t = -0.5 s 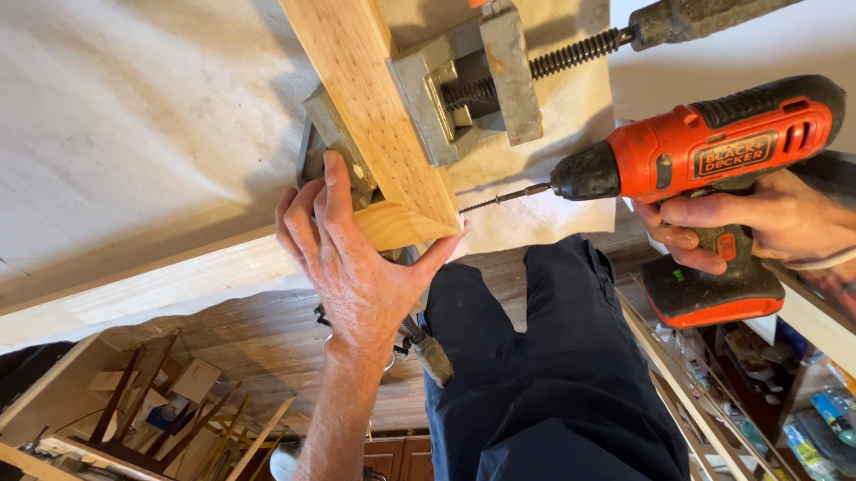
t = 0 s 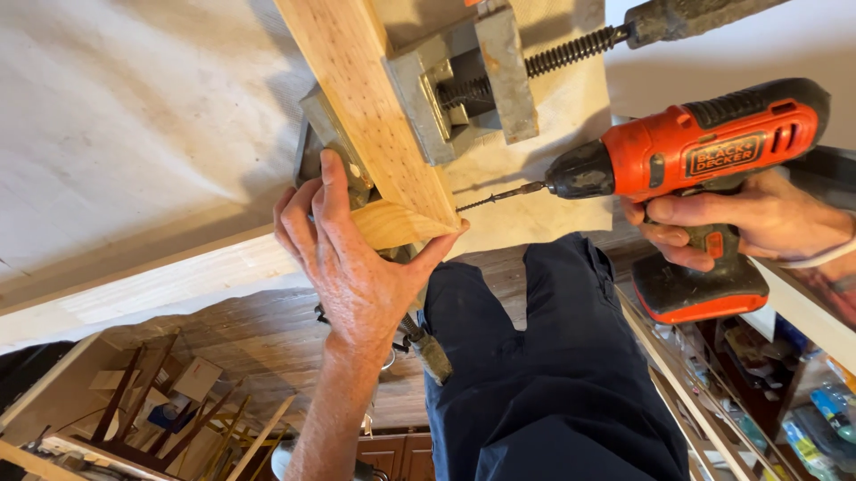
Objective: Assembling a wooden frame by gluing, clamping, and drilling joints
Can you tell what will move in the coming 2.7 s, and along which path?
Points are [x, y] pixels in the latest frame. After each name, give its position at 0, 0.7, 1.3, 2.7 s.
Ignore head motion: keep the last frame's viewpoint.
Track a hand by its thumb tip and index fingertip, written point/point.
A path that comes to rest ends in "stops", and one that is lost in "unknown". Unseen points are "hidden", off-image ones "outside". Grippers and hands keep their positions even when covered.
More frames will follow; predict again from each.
orange and black cordless drill: [698, 155] [696, 155] [690, 164] [684, 175]
right hand: [657, 215]/[633, 224] [657, 215]/[630, 211] [652, 220]/[621, 214] [641, 227]/[616, 231]

